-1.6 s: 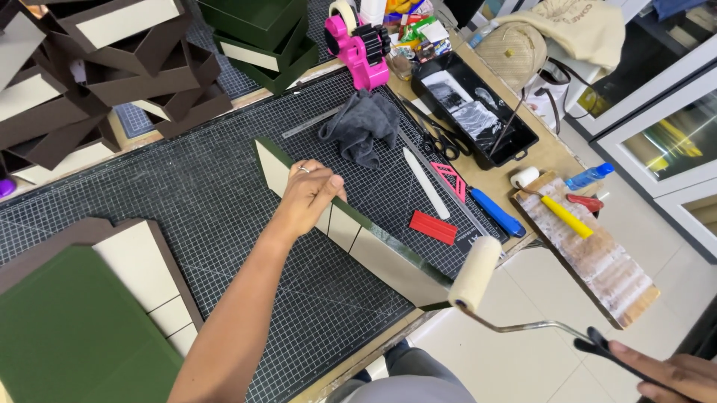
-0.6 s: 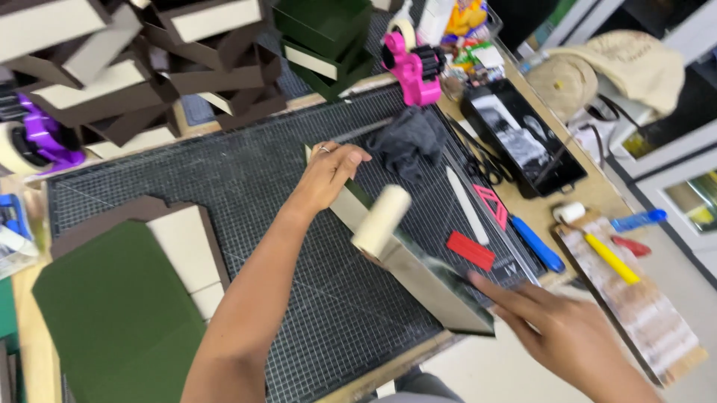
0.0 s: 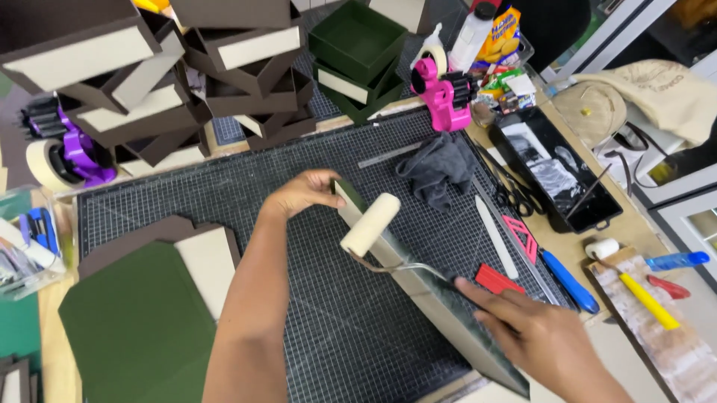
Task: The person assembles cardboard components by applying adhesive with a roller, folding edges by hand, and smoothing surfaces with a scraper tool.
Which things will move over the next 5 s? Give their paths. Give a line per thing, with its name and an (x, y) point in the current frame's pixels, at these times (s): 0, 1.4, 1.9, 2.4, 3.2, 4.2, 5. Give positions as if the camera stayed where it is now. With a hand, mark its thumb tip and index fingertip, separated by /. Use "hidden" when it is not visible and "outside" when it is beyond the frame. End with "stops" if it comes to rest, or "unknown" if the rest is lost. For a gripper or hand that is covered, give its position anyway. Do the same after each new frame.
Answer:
glue roller with black handle: (371, 225) (398, 183) (395, 177) (458, 253) (478, 274) (529, 320) (554, 177)
green-covered cardboard panel: (426, 285) (441, 278) (445, 283) (436, 282) (437, 280) (431, 284) (445, 280)
left hand: (343, 205)/(349, 191) (373, 197)/(385, 184) (371, 196)/(387, 178) (365, 197)/(374, 182) (355, 198)/(364, 182) (341, 213)/(348, 195) (343, 233)/(348, 214)
right hand: (484, 318)/(463, 283) (527, 293)/(507, 250) (532, 301)/(517, 260) (616, 380)/(593, 328) outside/(644, 358) outside/(694, 397) (608, 247)/(614, 221)

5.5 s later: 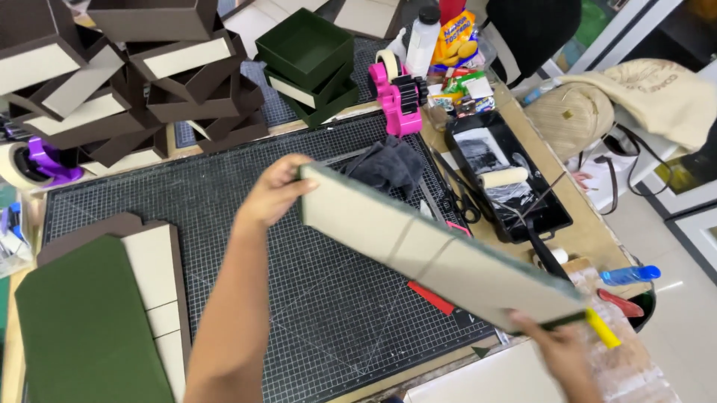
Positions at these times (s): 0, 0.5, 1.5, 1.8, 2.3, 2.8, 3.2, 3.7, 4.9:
green-covered cardboard panel: (420, 249) (561, 256) (203, 325) (234, 349) (280, 286) (271, 295) (255, 310) (251, 338) (252, 356)
gray cloth: (389, 167) (401, 171) (380, 189) (380, 189) (380, 189) (380, 189) (386, 203) (346, 306) (355, 279)
left hand: (315, 186)/(310, 162) (387, 183)/(378, 183) (171, 387)/(34, 382) outside (169, 356)/(114, 333) (170, 360)/(111, 339) (157, 358)/(98, 338) (173, 363)/(100, 339) (179, 402)/(80, 383)
right hand: (515, 319)/(524, 307) (645, 337)/(668, 319) (319, 296)/(340, 241) (336, 217)/(333, 186) (362, 209)/(366, 198) (413, 174)/(424, 157) (412, 185)/(418, 174) (316, 316)/(314, 306) (354, 216)/(338, 186)

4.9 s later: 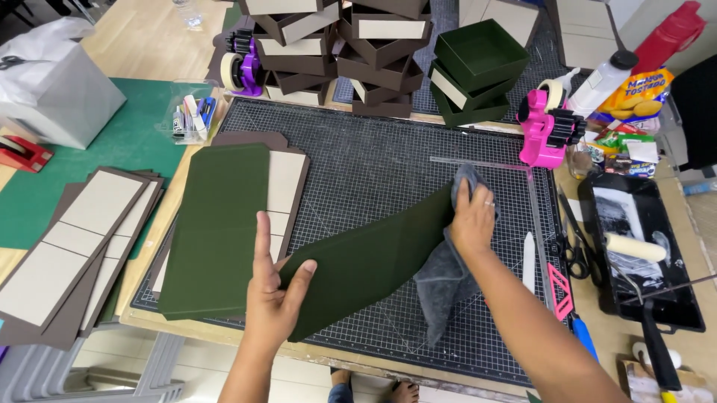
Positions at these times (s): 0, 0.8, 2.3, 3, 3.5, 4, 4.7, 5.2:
green-covered cardboard panel: (367, 263) (385, 243) (419, 260) (426, 262) (420, 267) (413, 263) (381, 271) (377, 266)
gray cloth: (448, 263) (525, 174) (525, 185) stops
red plastic scraper: (504, 317) (504, 317) (504, 317) (540, 301) (553, 232) (493, 243) (402, 264) (340, 273)
left hand: (308, 265)/(256, 215) (301, 258)/(265, 210) (456, 265)/(465, 210) (456, 269)/(468, 222) (458, 275)/(470, 227) (409, 281)/(418, 228) (358, 290)/(374, 240) (322, 302)/(344, 246)
right hand: (465, 212)/(466, 178) (537, 166)/(538, 139) (516, 238)/(539, 216) (548, 297)/(550, 286) (552, 249)/(560, 213) (487, 261)/(496, 234) (402, 284)/(416, 245) (347, 293)/(356, 251)

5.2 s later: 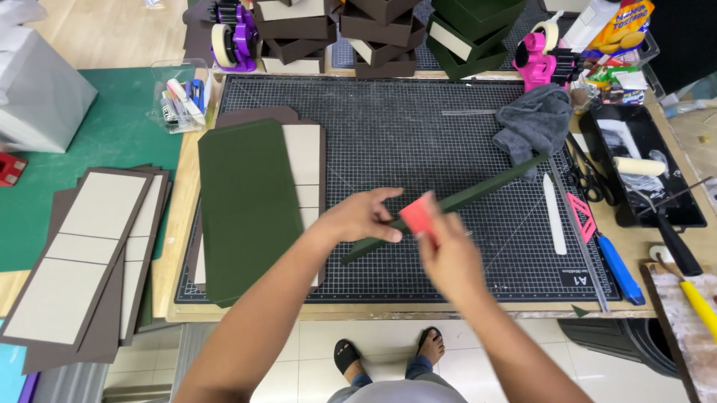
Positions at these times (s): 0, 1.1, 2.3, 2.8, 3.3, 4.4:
green-covered cardboard panel: (445, 206) (436, 206) (454, 210) (488, 196) (452, 204) (442, 207)
red plastic scraper: (418, 215) (554, 254) hidden hidden (567, 264) (567, 264)
left hand: (401, 248)/(401, 196) (372, 251)/(372, 236) (373, 219)/(334, 198) (485, 199)/(466, 186) (543, 189)/(530, 189) (519, 196)/(512, 181)
right hand: (420, 237)/(427, 193) (548, 260)/(572, 240) (557, 178)/(578, 162) (546, 165)/(573, 152) (556, 167)/(576, 152) (561, 182)/(558, 179)

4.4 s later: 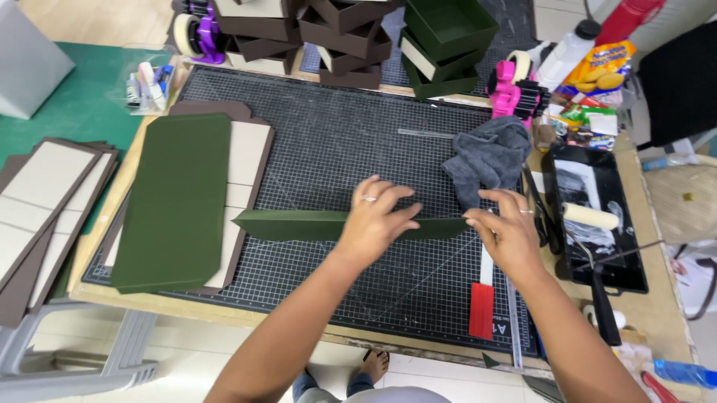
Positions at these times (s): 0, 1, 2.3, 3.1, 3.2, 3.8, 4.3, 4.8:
green-covered cardboard panel: (342, 226) (358, 230) (355, 224) (305, 219) (326, 221) (341, 222) (337, 199) (326, 214)
left hand: (420, 227)/(416, 210) (359, 223)/(355, 214) (287, 218)/(282, 208) (262, 218)/(259, 212) (260, 219)/(258, 214) (241, 224)/(247, 220) (237, 239)/(235, 228) (335, 307)/(339, 300)
right hand: (470, 218)/(468, 214) (375, 222)/(372, 219) (292, 217)/(291, 212) (338, 210)/(320, 199) (385, 206)/(371, 196) (471, 207)/(463, 200) (461, 167)/(459, 160) (480, 301)/(504, 300)

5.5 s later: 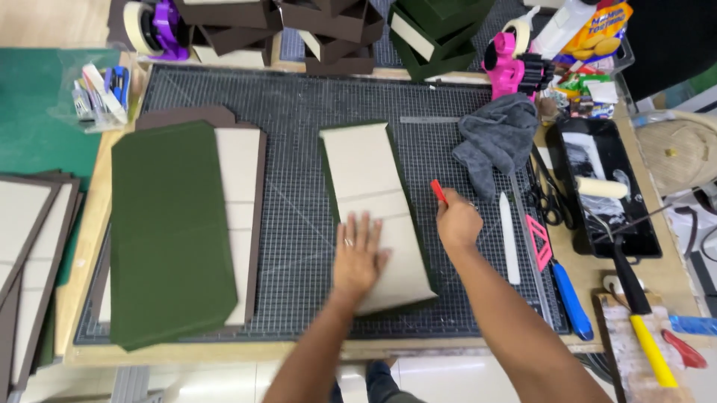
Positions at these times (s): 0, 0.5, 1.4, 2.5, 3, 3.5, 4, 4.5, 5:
red plastic scraper: (439, 193) (426, 182) (372, 164) (383, 132) (380, 121) (403, 172) (380, 230) (423, 247) (400, 281)
left hand: (394, 249)/(380, 222) (385, 250)/(380, 225) (383, 248)/(376, 221) (380, 244)/(373, 227) (380, 244)/(372, 228) (383, 246)/(374, 227) (382, 250)/(372, 234) stops
right hand: (439, 203)/(442, 196) (430, 199)/(436, 201) (393, 181)/(389, 174) (399, 151)/(396, 150) (385, 131)/(399, 152) (420, 191)/(423, 198) (402, 250)/(401, 239) (441, 274)/(435, 258) (420, 303)/(413, 286)

